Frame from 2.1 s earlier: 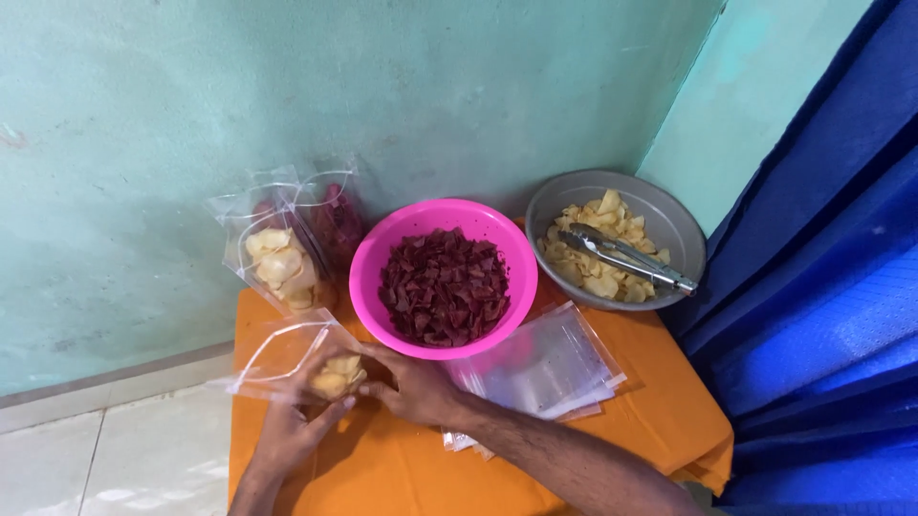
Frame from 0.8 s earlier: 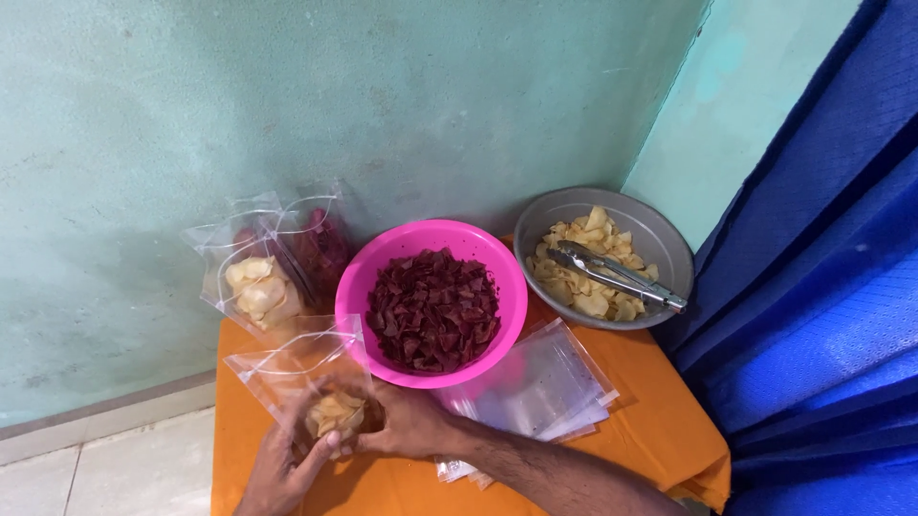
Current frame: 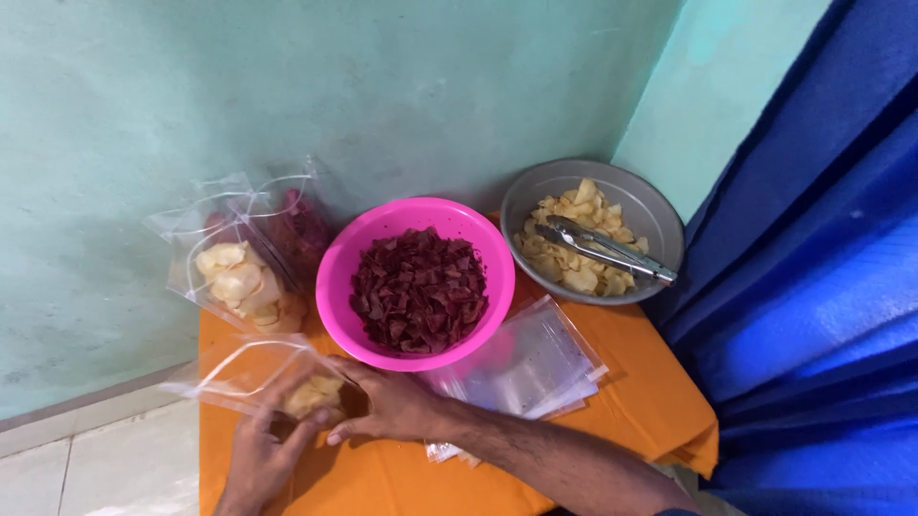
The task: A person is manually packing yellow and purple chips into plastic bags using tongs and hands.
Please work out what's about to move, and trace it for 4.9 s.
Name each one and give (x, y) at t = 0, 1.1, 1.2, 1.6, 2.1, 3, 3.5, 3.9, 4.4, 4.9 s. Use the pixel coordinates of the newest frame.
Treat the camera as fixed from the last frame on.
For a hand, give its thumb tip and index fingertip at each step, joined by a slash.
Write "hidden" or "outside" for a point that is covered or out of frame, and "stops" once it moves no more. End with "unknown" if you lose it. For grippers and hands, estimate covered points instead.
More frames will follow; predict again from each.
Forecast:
clear plastic bag with yellow chips: (275, 384) (277, 363) (277, 361) (277, 359) (279, 356) (290, 359) (308, 363) (305, 336) (349, 314) (353, 323)
metal tongs: (605, 249) (600, 248) (600, 246) (654, 196) (656, 189) (507, 233) (421, 290) (445, 276) (417, 284) (407, 292)
yellow chip: hidden hidden hidden hidden hidden (420, 222) (334, 304) (364, 291) (341, 309) (338, 320)
left hand: (328, 415)/(312, 367) (301, 401)/(281, 371) (301, 401)/(280, 361) (301, 401)/(284, 363) (303, 403)/(284, 365) (326, 415)/(289, 372) (321, 413)/(294, 378) (279, 401)/(225, 363) (281, 344)/(274, 310) (283, 355)/(285, 326)
right hand: (328, 444)/(318, 353) (578, 245)/(590, 212) (585, 268)/(590, 222) (641, 210)/(644, 186) (659, 199)/(646, 188) (528, 262)/(512, 219) (455, 309)/(430, 261) (468, 294)/(446, 252) (439, 299)/(416, 266) (435, 302)/(414, 274)

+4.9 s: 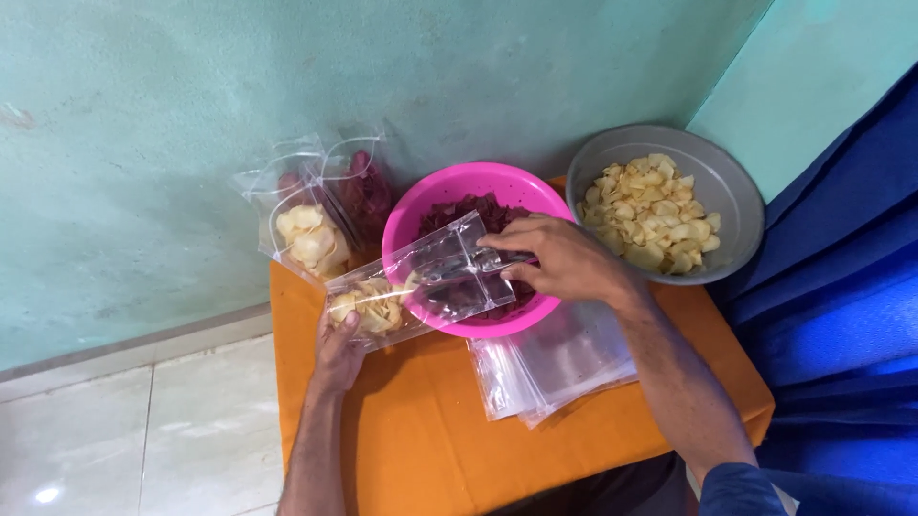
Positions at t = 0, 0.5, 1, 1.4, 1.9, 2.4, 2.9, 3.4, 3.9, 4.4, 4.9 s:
clear plastic bag with yellow chips: (416, 284) (419, 288) (417, 286) (415, 282) (415, 280) (410, 272) (407, 271) (410, 269) (424, 280) (431, 299) (413, 290)
metal tongs: (485, 264) (500, 267) (495, 254) (502, 251) (721, 176) (730, 195) (708, 199) (693, 200) (580, 250) (505, 302) (566, 258)
yellow chip: (410, 284) (419, 311) (416, 298) (415, 298) (412, 300) (409, 287) (407, 287) (408, 289) (421, 298) hidden hidden
yellow chip: hidden hidden hidden hidden hidden hidden hidden hidden (502, 245) (436, 322) hidden
left hand: (353, 310)/(352, 282) (357, 313)/(360, 287) (355, 309)/(364, 295) (350, 307)/(361, 294) (350, 308)/(372, 292) (355, 316)/(368, 287) (349, 313)/(361, 288) (353, 316)/(361, 290) (364, 317)/(366, 295) (372, 327)/(376, 297) (359, 323)/(351, 292)
right hand: (506, 272)/(485, 242) (515, 284)/(492, 258) (506, 260)/(489, 249) (526, 259)/(498, 229) (712, 201)/(735, 152) (741, 210)/(716, 182) (698, 210)/(704, 182) (694, 216)/(687, 189) (602, 271)/(588, 237) (531, 321)/(506, 305) (599, 296)/(575, 249)

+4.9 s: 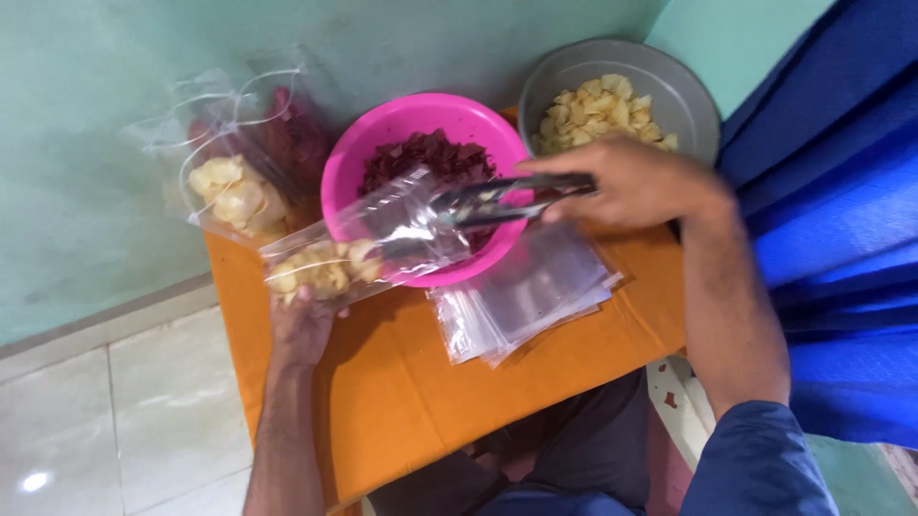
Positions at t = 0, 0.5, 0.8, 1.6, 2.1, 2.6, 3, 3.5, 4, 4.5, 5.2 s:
clear plastic bag with yellow chips: (363, 245) (360, 239) (362, 238) (356, 226) (366, 229) (360, 223) (384, 240) (379, 241) (303, 238) (362, 237) (382, 228)
metal tongs: (512, 196) (682, 163) (674, 127) (681, 145) (553, 177) (527, 178) (454, 228) (470, 222) (688, 145) (659, 131) (539, 187)
yellow chip: hidden hidden hidden hidden (465, 171) (437, 180) (374, 236) (362, 239) (351, 238) (339, 236) (358, 234)
left hand: (307, 285)/(295, 253) (296, 283)/(315, 250) (294, 285)/(335, 310) (302, 279)/(306, 242) (302, 279)/(306, 251) (303, 278)/(306, 251) (324, 288)/(338, 258) (311, 282)/(324, 252) (255, 276)/(322, 261) (279, 276)/(330, 251) (310, 280)/(339, 255)
right hand: (548, 233)/(522, 185) (678, 189)/(665, 134) (668, 152)/(659, 105) (671, 170)/(673, 148) (577, 194)/(562, 165) (557, 193)/(542, 172) (482, 246)/(466, 239) (501, 254)/(486, 220) (670, 172)/(676, 125) (642, 148)/(651, 116) (566, 211)/(550, 179)

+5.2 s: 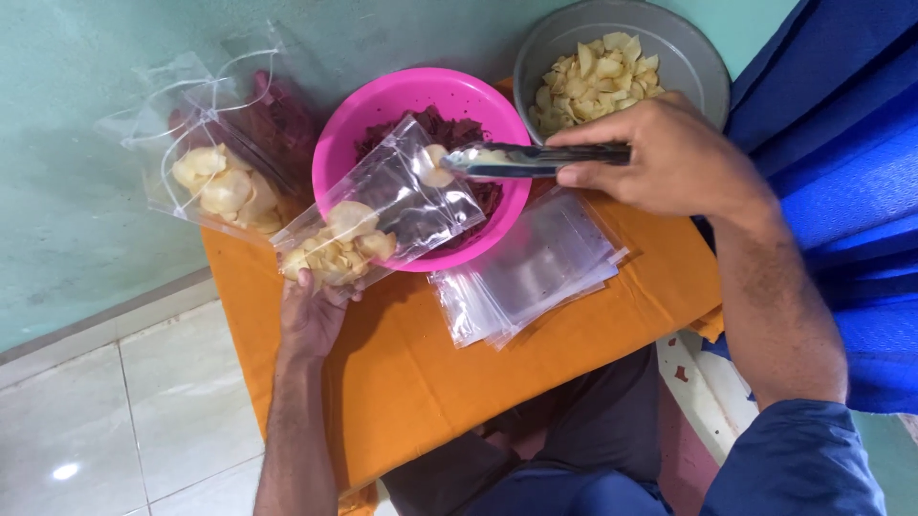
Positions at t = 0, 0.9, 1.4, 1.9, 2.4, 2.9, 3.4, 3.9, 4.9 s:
clear plastic bag with yellow chips: (376, 212) (383, 232) (358, 218) (359, 220) (361, 224) stops
metal tongs: (536, 161) (456, 225) (666, 95) (657, 98) (663, 98) (636, 113) (627, 128) (652, 109) (612, 105)
yellow chip: (433, 166) (367, 238) hidden hidden hidden hidden hidden hidden hidden
left hand: (304, 270)/(333, 242) (319, 275)/(328, 243) (295, 264)/(310, 231) stops
right hand: (566, 184)/(548, 151) (475, 252)/(463, 215) (651, 125)/(663, 63) (645, 124)/(654, 73) (650, 128)/(660, 81) (629, 139)/(632, 105) (614, 155)/(623, 111) (640, 139)/(655, 84) (620, 123)/(616, 94)

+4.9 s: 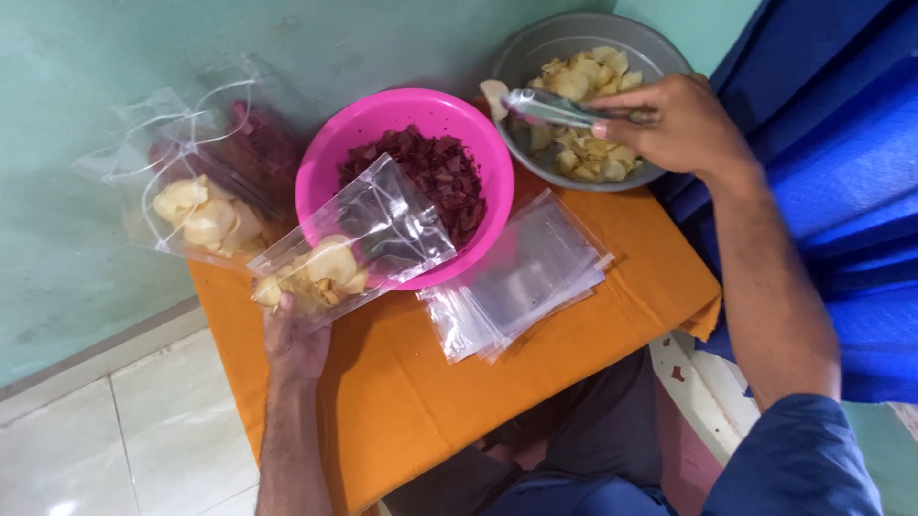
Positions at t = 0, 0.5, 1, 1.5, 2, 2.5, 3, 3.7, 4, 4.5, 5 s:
clear plastic bag with yellow chips: (351, 245) (350, 241) (360, 263) (360, 268) (337, 245) (338, 247) (341, 250) (335, 243) (334, 242) (344, 245) (315, 228)
metal tongs: (585, 115) (498, 204) (445, 248) (450, 254) (643, 98) (658, 90) (661, 90) (533, 171) (488, 189) (405, 226) (496, 128)
yellow chip: (495, 99) (409, 219) (362, 263) (371, 267) (362, 259) (364, 258) (368, 261) (365, 252) (364, 252) (376, 258) (348, 240)
yellow chip: hidden hidden hidden hidden hidden hidden hidden (438, 166) (397, 195) (313, 241) (288, 228)
left hand: (288, 294)/(300, 256) (292, 294)/(292, 258) (315, 305)/(301, 273) (311, 302)/(287, 276) (275, 289)/(289, 253) (270, 290)/(286, 252) (275, 290)/(290, 251) (278, 288)/(263, 260) (275, 283)/(256, 263) (292, 289)/(277, 260) (281, 287)/(259, 259)
right hand: (594, 131)/(589, 104) (527, 221)/(507, 198) (465, 261)/(446, 254) (480, 270)/(464, 261) (631, 137)/(650, 85) (652, 108)/(656, 79) (664, 111)/(660, 71) (573, 188)/(559, 173) (517, 199)/(514, 183) (438, 229)/(427, 219) (527, 149)/(515, 115)

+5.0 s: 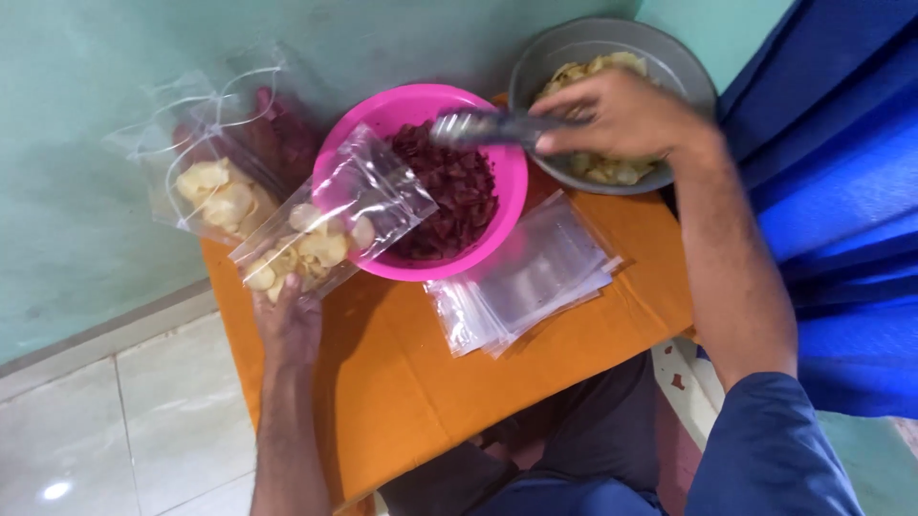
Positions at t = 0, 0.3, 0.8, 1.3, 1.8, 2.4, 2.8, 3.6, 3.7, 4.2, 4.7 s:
clear plastic bag with yellow chips: (330, 219) (332, 219) (335, 222) (336, 222) (346, 221) (360, 227) (353, 225) (352, 223) (350, 223) (358, 226) (362, 238)
metal tongs: (514, 129) (657, 98) (649, 101) (629, 90) (501, 165) (423, 207) (489, 149) (670, 63) (656, 62) (538, 157) (461, 211)
yellow chip: (361, 232) (361, 226) (365, 231) (367, 230) (374, 234) (387, 245) (382, 234) (381, 240) (381, 237) (387, 241) hidden
yellow chip: hidden hidden hidden (555, 60) (411, 164) (333, 224) hidden hidden hidden hidden hidden
yellow chip: hidden hidden hidden hidden hidden hidden hidden hidden (583, 52) (449, 161) (379, 231)
left hand: (295, 275)/(274, 246) (304, 282)/(278, 236) (304, 284)/(281, 235) (306, 280)/(281, 236) (311, 279)/(279, 246) (323, 283)/(294, 245) stops
right hand: (544, 150)/(532, 117) (635, 121)/(657, 73) (650, 117)/(641, 92) (623, 112)/(634, 77) (519, 184)/(517, 151) (447, 233)/(439, 211) (517, 186)/(509, 143) (667, 79)/(664, 58) (650, 87)/(659, 74) (564, 172)/(555, 152) (487, 226)/(468, 209)

